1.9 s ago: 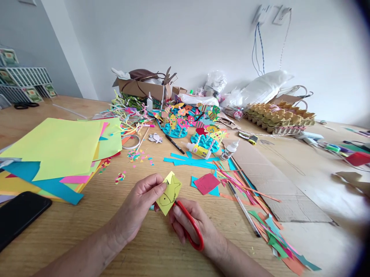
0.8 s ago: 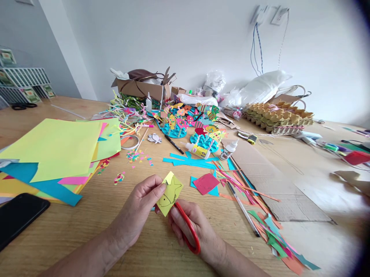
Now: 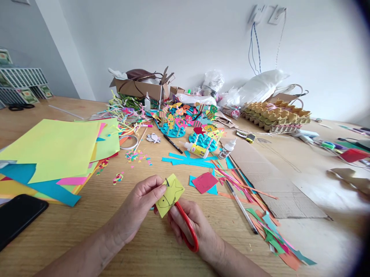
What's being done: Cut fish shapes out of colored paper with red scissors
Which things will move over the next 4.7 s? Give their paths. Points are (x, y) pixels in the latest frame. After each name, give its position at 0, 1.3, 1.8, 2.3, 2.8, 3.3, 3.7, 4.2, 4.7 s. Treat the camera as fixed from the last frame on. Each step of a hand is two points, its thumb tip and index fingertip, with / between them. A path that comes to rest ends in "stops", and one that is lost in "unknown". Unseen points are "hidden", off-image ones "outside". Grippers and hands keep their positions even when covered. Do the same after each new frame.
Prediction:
red-handled scissors: (181, 218) (191, 189) (191, 183) (188, 194) (181, 219) stops
yellow paper with fish drawing: (169, 195) (169, 218) (169, 199) (157, 190) (151, 183) (154, 186) stops
left hand: (168, 187)/(163, 199) (171, 206)/(171, 195) (168, 185)/(168, 179) (167, 190)/(166, 192) (163, 182)/(159, 190) (165, 185)/(162, 191) stops
right hand: (169, 203)/(171, 224) (180, 206)/(182, 200) (179, 196)/(183, 192) (176, 189)/(181, 201) (170, 211)/(180, 228) stops

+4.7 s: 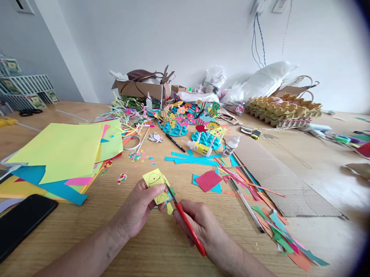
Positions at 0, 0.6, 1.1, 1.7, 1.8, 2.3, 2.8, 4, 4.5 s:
red-handled scissors: (184, 217) (184, 217) (186, 216) (190, 217) (190, 217) (191, 217) (191, 217) (190, 219) (190, 224)
yellow paper with fish drawing: (156, 185) (156, 185) (161, 191) (169, 195) (169, 196) (171, 198) (170, 198) (172, 200) (174, 202)
left hand: (168, 186)/(164, 189) (167, 183)/(164, 188) (166, 178)/(160, 183) (170, 186)/(165, 189) (170, 186)/(166, 190) (172, 188)/(172, 195) (171, 188)/(167, 191) (172, 189)/(168, 193) (174, 191)/(170, 197)
right hand: (173, 209)/(185, 228) (172, 209)/(188, 225) (174, 207)/(187, 224) (174, 205)/(184, 224) (175, 204)/(183, 224) (175, 202)/(184, 224) (177, 207)/(184, 226) (176, 206)/(183, 230) (175, 208)/(180, 236)

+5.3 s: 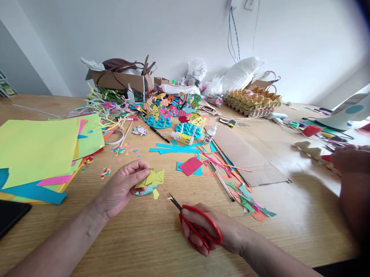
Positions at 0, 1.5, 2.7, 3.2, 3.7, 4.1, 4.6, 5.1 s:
red-handled scissors: (192, 219) (179, 245) (179, 245) (179, 245) (179, 245) (179, 245) (179, 245) (181, 240)
yellow paper with fish drawing: (151, 178) (150, 175) (150, 174) (152, 179) (159, 186) (162, 194) (154, 180) (148, 176)
small yellow paper scrap: (156, 194) (156, 194) hidden (235, 199) hidden hidden hidden hidden
left hand: (152, 170)/(149, 172) (150, 169)/(147, 175) (149, 168)/(146, 172) (155, 174)/(151, 171) (162, 179)/(157, 184) (164, 186)/(162, 190) (159, 175)/(156, 181) (152, 169)/(151, 171)
right hand: (180, 209)/(187, 238) (174, 210)/(170, 213) (159, 192)/(157, 195) (240, 200)/(237, 207) (240, 186)/(240, 196) (171, 198)/(173, 197) (158, 197)/(163, 200) (182, 244)/(186, 244)

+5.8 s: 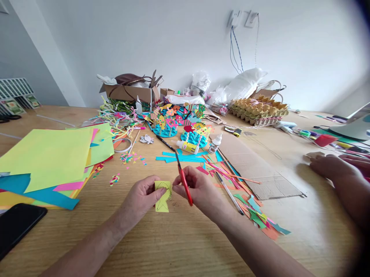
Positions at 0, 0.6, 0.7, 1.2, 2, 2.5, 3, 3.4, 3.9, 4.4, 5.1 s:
red-handled scissors: (183, 179) (182, 176) (180, 184) (179, 204) (178, 206) stops
yellow paper with fish drawing: (162, 195) (157, 190) (152, 187) (146, 182) (149, 185) (149, 185) (149, 185) (149, 185) (148, 185) (150, 186) (151, 187)
left hand: (170, 189)/(164, 193) (164, 186)/(164, 190) (159, 181)/(158, 184) (155, 176)/(157, 181) (157, 178)/(158, 181) (158, 178)/(158, 180) (158, 179)/(159, 182) stops
right hand: (171, 187)/(181, 184) (168, 181)/(176, 181) (168, 185)/(175, 190) (167, 201)/(178, 214) (167, 202)/(178, 216) (166, 203)/(178, 217) (165, 203)/(178, 217) (166, 204)/(179, 215) (167, 205)/(181, 214) (165, 202)/(177, 218) (164, 202)/(176, 217)

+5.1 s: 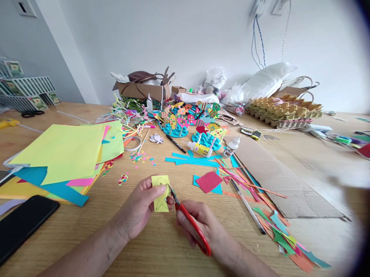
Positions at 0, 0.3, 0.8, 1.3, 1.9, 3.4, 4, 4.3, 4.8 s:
yellow paper with fish drawing: (161, 193) (161, 193) (161, 194) (162, 195) (161, 195) (163, 199) stops
left hand: (169, 187)/(169, 190) (170, 186)/(169, 190) (171, 187)/(171, 193) (171, 189)/(171, 193) (171, 189)/(170, 193) (172, 191)/(174, 196) (173, 191)/(174, 198) (173, 192)/(176, 198) (171, 189)/(171, 198)

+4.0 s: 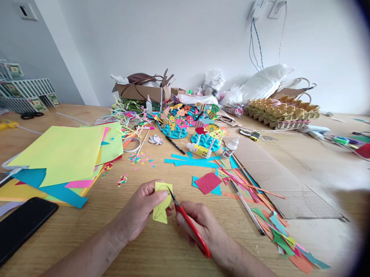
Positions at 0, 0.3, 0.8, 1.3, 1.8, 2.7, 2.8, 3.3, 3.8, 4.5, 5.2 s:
red-handled scissors: (187, 219) (188, 219) (187, 220) (186, 221) (186, 222) (200, 256) (204, 263) (234, 255) (201, 204) (208, 188) (191, 223)
yellow paper with fish drawing: (162, 202) (162, 203) (161, 202) (161, 205) (159, 205) (171, 230) (175, 235) (181, 232) (179, 227) (176, 196) (154, 182)
left hand: (172, 192)/(173, 199) (172, 193)/(175, 200) (169, 190)/(170, 200) (171, 193)/(174, 202) (170, 195)/(173, 203) (184, 219)/(186, 230) (190, 227)/(191, 238) (198, 224)/(188, 229) (189, 225)/(185, 226) (189, 200)/(185, 204) (169, 183)/(170, 186)
right hand: (172, 214)/(183, 229) (173, 213)/(184, 229) (174, 212)/(187, 228) (173, 216)/(188, 229) (174, 215)/(176, 229) (182, 237)/(190, 265) (185, 245)/(188, 273) (216, 238)/(226, 263) (193, 218)/(197, 212) (193, 193)/(200, 189) (178, 218)/(192, 232)

